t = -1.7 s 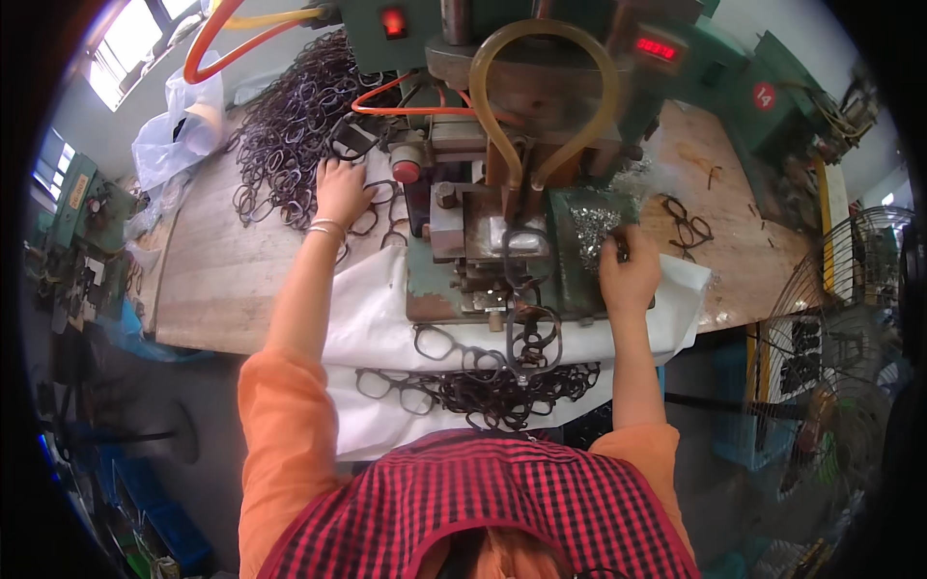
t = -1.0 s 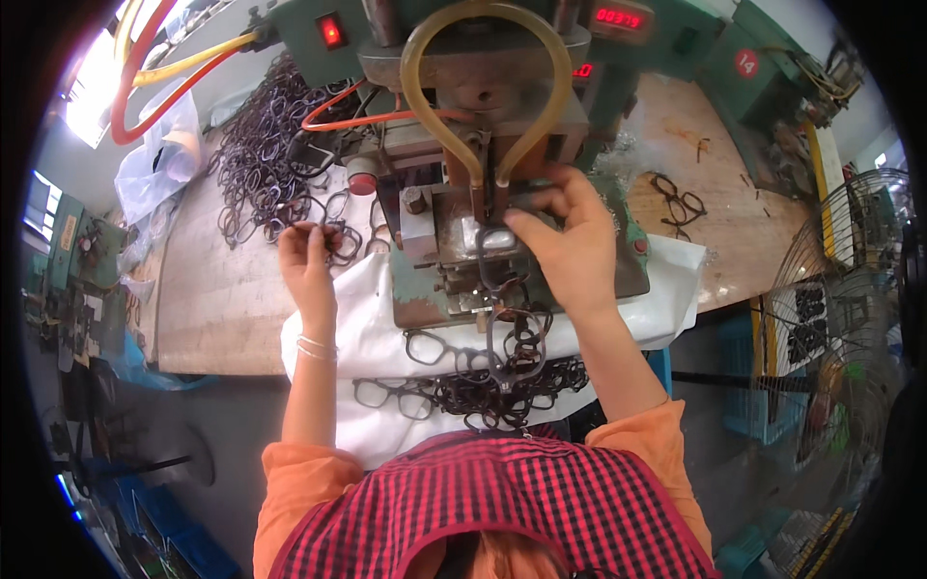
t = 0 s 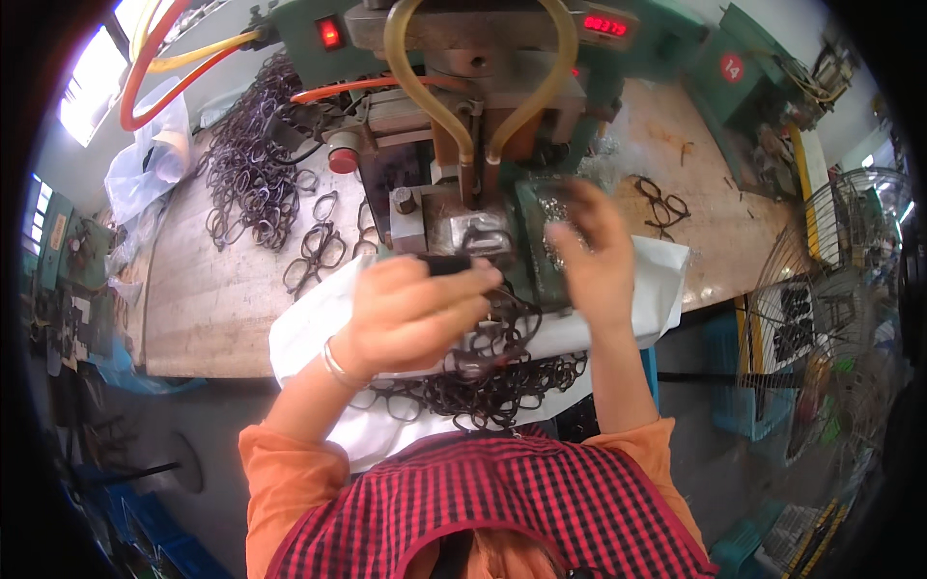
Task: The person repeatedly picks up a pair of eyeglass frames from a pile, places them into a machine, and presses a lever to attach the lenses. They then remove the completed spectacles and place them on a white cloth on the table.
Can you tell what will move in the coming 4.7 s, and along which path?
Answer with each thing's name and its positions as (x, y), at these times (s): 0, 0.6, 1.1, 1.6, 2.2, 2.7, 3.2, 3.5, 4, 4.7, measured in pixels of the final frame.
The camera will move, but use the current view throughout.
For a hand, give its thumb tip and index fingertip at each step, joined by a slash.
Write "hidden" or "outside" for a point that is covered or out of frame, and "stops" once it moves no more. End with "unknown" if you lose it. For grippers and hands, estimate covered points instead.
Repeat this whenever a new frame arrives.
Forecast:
dark eyeglass frame: (490, 289) (510, 294) (510, 294) (510, 294) hidden hidden hidden hidden hidden hidden
tortoiseshell eyeglass frame: (324, 220) (324, 220) (324, 220) (311, 204) (340, 141) (503, 285) (508, 296) (508, 296) (508, 296) hidden
tortoiseshell eyeglass frame: hidden hidden hidden hidden hidden (322, 247) (322, 247) (322, 247) (319, 241) (326, 148)
left hand: (469, 307)/(473, 305) (381, 268)/(356, 242) (303, 192)/(311, 178) (307, 203)/(304, 205) (331, 148)/(313, 131) (502, 311)/(497, 310) (430, 321)/(419, 299) (391, 198)/(342, 155) (319, 253)/(315, 243) (323, 168)/(300, 152)
right hand: (556, 226)/(573, 182) (579, 239)/(585, 234) (626, 278)/(629, 267) (514, 213)/(523, 190) (487, 214)/(506, 170) (614, 230)/(635, 201) (584, 240)/(587, 234) (577, 212)/(576, 202) (605, 277)/(606, 263) (491, 226)/(515, 180)

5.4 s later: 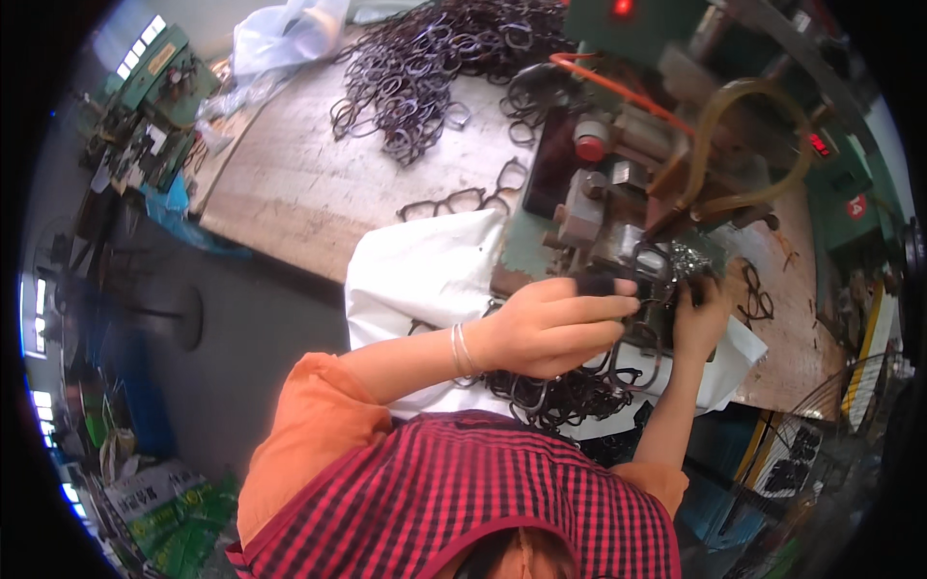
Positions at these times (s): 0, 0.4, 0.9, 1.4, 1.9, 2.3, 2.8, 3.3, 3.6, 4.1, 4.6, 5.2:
dark eyeglass frame: (442, 206) (442, 206) (448, 198) (595, 163) (641, 323) (644, 313) (639, 316) (639, 316) (639, 316) hidden hidden hidden
dark eyeglass frame: (505, 188) (505, 188) (505, 188) (505, 188) (505, 188) (505, 188) (499, 185) (458, 146) (478, 175) (559, 157) (646, 297) (633, 316)
left hand: (597, 330)/(604, 330) (550, 183)/(521, 115) (422, 194)/(420, 190) (579, 156)/(570, 135) (629, 288)/(633, 329) (632, 285)/(637, 326) (474, 188)/(489, 200) (460, 147)/(452, 144) (468, 173)/(467, 172) (569, 172)/(568, 138) (618, 318)/(627, 321) (410, 117)/(409, 107)
right hand: (686, 287)/(695, 282) (697, 263)/(702, 255) (690, 308)/(696, 295) (652, 236)/(675, 207) (691, 294)/(699, 289) (703, 284)/(709, 277) (695, 276)/(698, 265) (693, 311)/(699, 300) (655, 242)/(673, 217) (649, 264)/(678, 222) (689, 283)/(695, 280) (687, 274)/(692, 265)

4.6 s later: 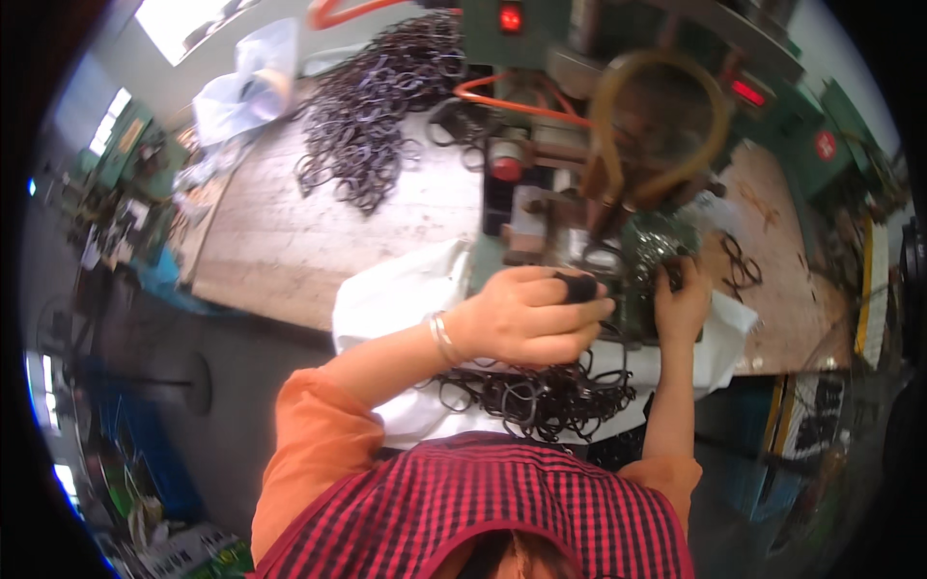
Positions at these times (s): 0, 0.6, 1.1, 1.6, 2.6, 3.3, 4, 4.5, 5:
dark eyeglass frame: (605, 297) (596, 317) (596, 317) (592, 320) hidden hidden hidden hidden hidden
tortoiseshell eyeglass frame: hidden hidden (385, 206) (479, 128) (483, 198) (491, 129) (589, 314) (598, 319) (598, 319)
left hand: (579, 323)/(588, 324) (368, 164)/(366, 155) (401, 184)/(398, 180) (482, 161)/(466, 135) (460, 207)/(458, 189) (473, 141)/(467, 118) (571, 324)/(580, 328) (365, 255)/(352, 229) (391, 216)/(389, 206)
right hand: (664, 270)/(669, 266) (658, 262)/(662, 252) (651, 283)/(651, 265) (601, 230)/(619, 198) (675, 253)/(671, 244) (587, 241)/(609, 224) (651, 256)/(658, 246) (672, 247)/(674, 238) (694, 337)/(701, 327)

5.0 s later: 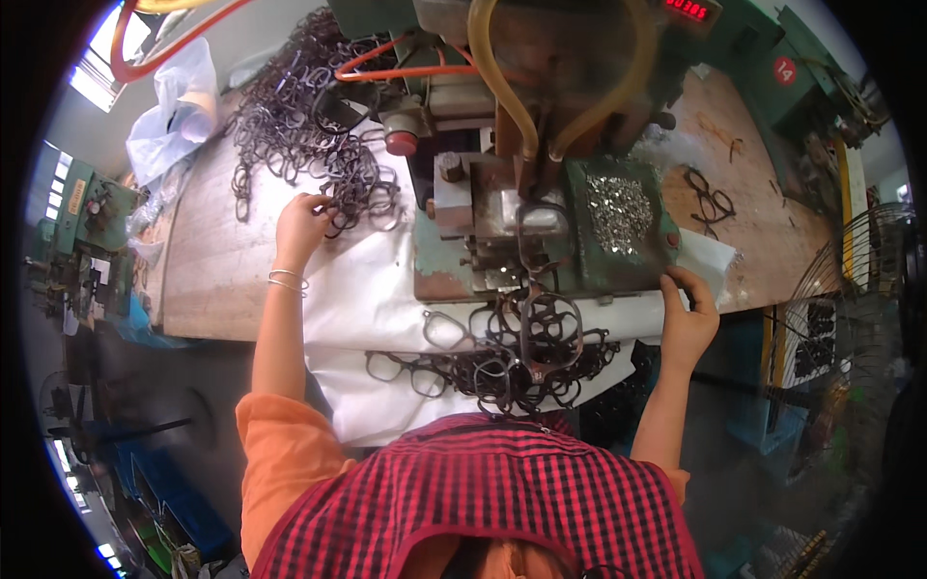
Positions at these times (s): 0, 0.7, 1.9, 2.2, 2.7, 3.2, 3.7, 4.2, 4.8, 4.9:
dark eyeglass frame: (336, 214) (354, 80) (548, 284) (548, 284) (548, 284) hidden hidden hidden hidden hidden
tortoiseshell eyeglass frame: hidden hidden hidden (362, 206) (344, 199) (424, 199) (541, 275) (544, 284) stops
left hand: (329, 210)/(326, 201) (374, 100)/(388, 55) (322, 184)/(340, 179) (353, 219)/(370, 197) (306, 195)/(328, 206) (354, 219)/(387, 228) (550, 342)/(532, 307) (350, 181)/(354, 176) (368, 201)/(359, 199) (361, 200)/(353, 200)
right hand: (666, 281)/(673, 270) (533, 193)/(555, 146) (621, 197)/(625, 187) (653, 255)/(658, 245) (549, 194)/(569, 161) (542, 224)/(553, 164) (602, 220)/(606, 209) (617, 199)/(622, 189) (567, 193)/(576, 165) (557, 190)/(571, 156)

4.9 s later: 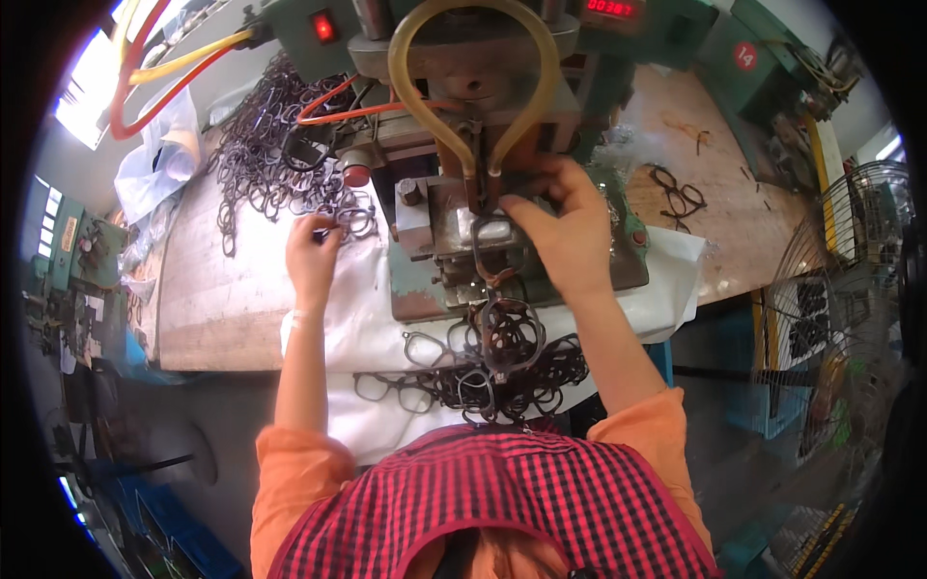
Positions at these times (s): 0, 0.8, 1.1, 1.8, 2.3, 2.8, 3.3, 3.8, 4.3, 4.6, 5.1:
tortoiseshell eyeglass frame: (339, 227) (325, 222) (326, 133) (492, 291) (513, 291) (513, 291) (502, 292) hidden hidden hidden hidden
tortoiseshell eyeglass frame: hidden hidden hidden hidden hidden (344, 246) (290, 211) (290, 161) (401, 253) (284, 163) (312, 219)
left hand: (343, 227)/(335, 228) (322, 235)/(327, 198) (334, 145)/(335, 122) (476, 268)/(504, 288) (308, 193)/(310, 194) (338, 231)/(330, 233) (288, 215)/(298, 187) (314, 168)/(316, 136) (388, 258)/(409, 234) (311, 170)/(317, 137) (299, 231)/(309, 204)
right hand: (517, 205)/(529, 171) (486, 213)/(511, 167) (492, 209)/(514, 175) (537, 212)/(531, 187) (541, 195)/(539, 182) (611, 264)/(615, 252) (497, 208)/(516, 167) (490, 212)/(515, 177) (490, 215)/(511, 171) (618, 226)/(620, 215) (502, 212)/(513, 192)

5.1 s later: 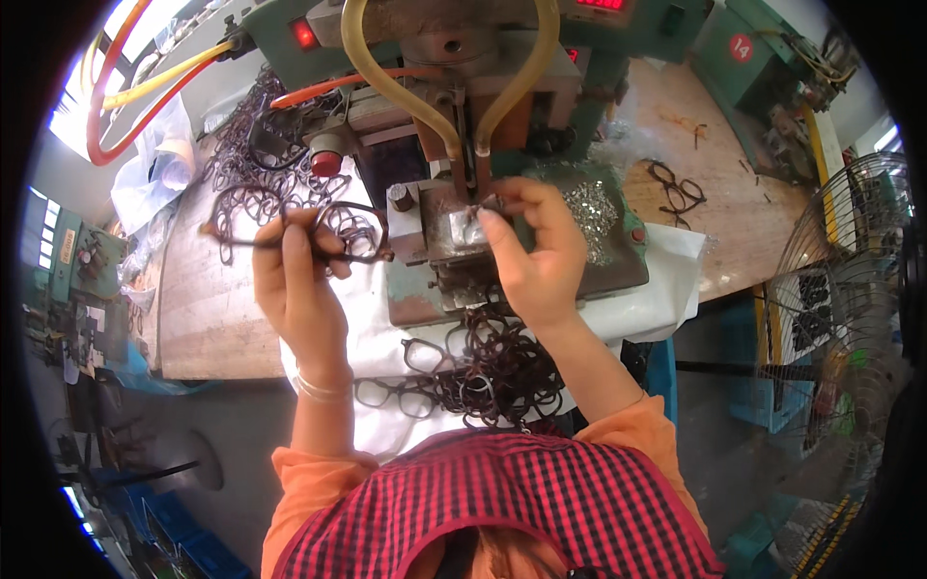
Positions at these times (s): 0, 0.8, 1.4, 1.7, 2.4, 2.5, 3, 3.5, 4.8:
tortoiseshell eyeglass frame: (298, 229) (482, 314) (502, 295) (502, 294) (502, 294) (502, 294) hidden hidden hidden
tortoiseshell eyeglass frame: hidden hidden hidden hidden (301, 223) (321, 206) (322, 151) (502, 294) (501, 295)
left hand: (287, 242)/(296, 214) (454, 288)/(487, 309) (483, 301)/(507, 315) (285, 261)/(285, 253) (294, 210)/(291, 215) (317, 211)/(311, 215) (282, 181)/(275, 158) (481, 313)/(487, 312) (323, 224)/(320, 237)
right hand: (492, 214)/(503, 193) (598, 236)/(604, 221) (580, 210)/(587, 197) (613, 220)/(612, 216) (584, 255)/(582, 238) (529, 218)/(533, 186) (484, 220)/(503, 174) (591, 263)/(603, 242) (530, 222)/(536, 200)

